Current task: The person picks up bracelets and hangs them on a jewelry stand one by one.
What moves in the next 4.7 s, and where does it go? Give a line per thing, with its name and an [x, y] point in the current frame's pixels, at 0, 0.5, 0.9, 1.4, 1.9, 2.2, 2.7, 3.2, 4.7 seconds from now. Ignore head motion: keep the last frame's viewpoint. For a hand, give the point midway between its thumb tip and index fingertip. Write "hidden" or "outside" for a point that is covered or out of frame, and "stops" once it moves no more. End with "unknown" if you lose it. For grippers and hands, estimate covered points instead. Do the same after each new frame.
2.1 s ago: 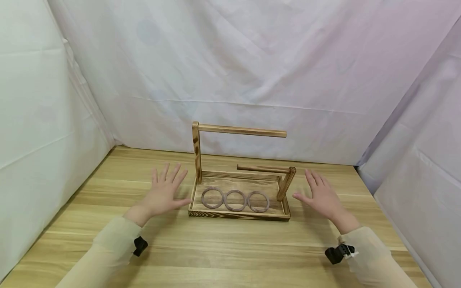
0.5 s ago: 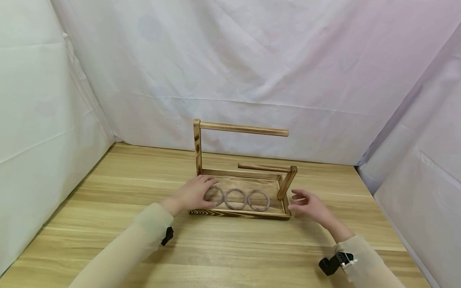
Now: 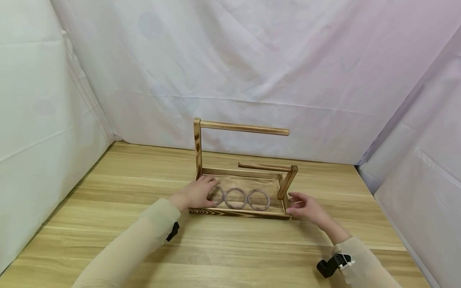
pale purple bangle: [214, 196] [214, 196] [214, 194] [215, 193] [217, 190] [219, 188] [220, 184] [221, 178] [225, 172]
left hand: [219, 194] [220, 195] [221, 197] [222, 194] [223, 191] [224, 189] [225, 184] [225, 179] [228, 172]

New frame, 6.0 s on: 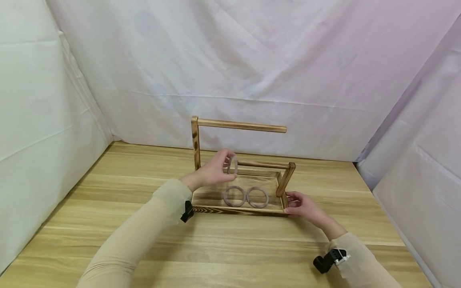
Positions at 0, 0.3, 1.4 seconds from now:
pale purple bangle: [233, 166] [234, 164] [243, 163]
left hand: [236, 167] [238, 165] [247, 164]

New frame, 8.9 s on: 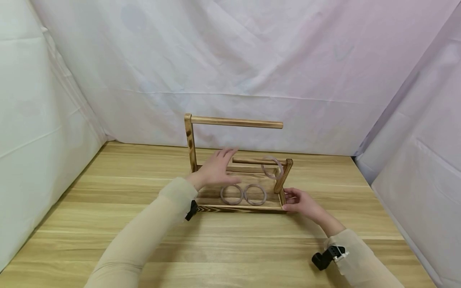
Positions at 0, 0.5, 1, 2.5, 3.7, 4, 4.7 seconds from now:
pale purple bangle: [231, 194] [231, 194] [231, 194] [232, 193] [228, 181] [227, 177] [225, 171]
left hand: [240, 165] [237, 177] [239, 187] [238, 197] [234, 180] [232, 178] [230, 170]

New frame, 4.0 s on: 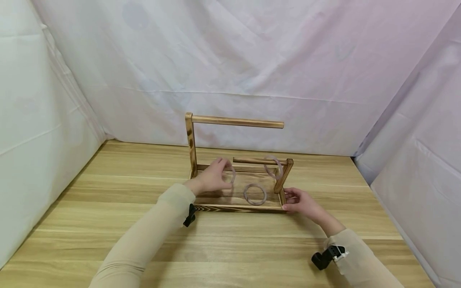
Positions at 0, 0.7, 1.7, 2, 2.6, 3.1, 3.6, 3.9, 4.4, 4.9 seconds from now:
pale purple bangle: [228, 177] [226, 170] [225, 164] [225, 163] [227, 162] [231, 160] [236, 158] [239, 157] [245, 157] [249, 156]
left hand: [232, 177] [230, 170] [229, 164] [229, 162] [230, 161] [235, 160] [240, 157] [243, 157] [249, 158] [253, 156]

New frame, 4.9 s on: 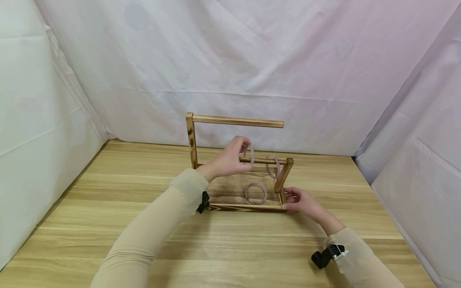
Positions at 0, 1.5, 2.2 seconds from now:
pale purple bangle: [249, 155] [262, 156] [263, 161]
left hand: [253, 156] [266, 157] [267, 161]

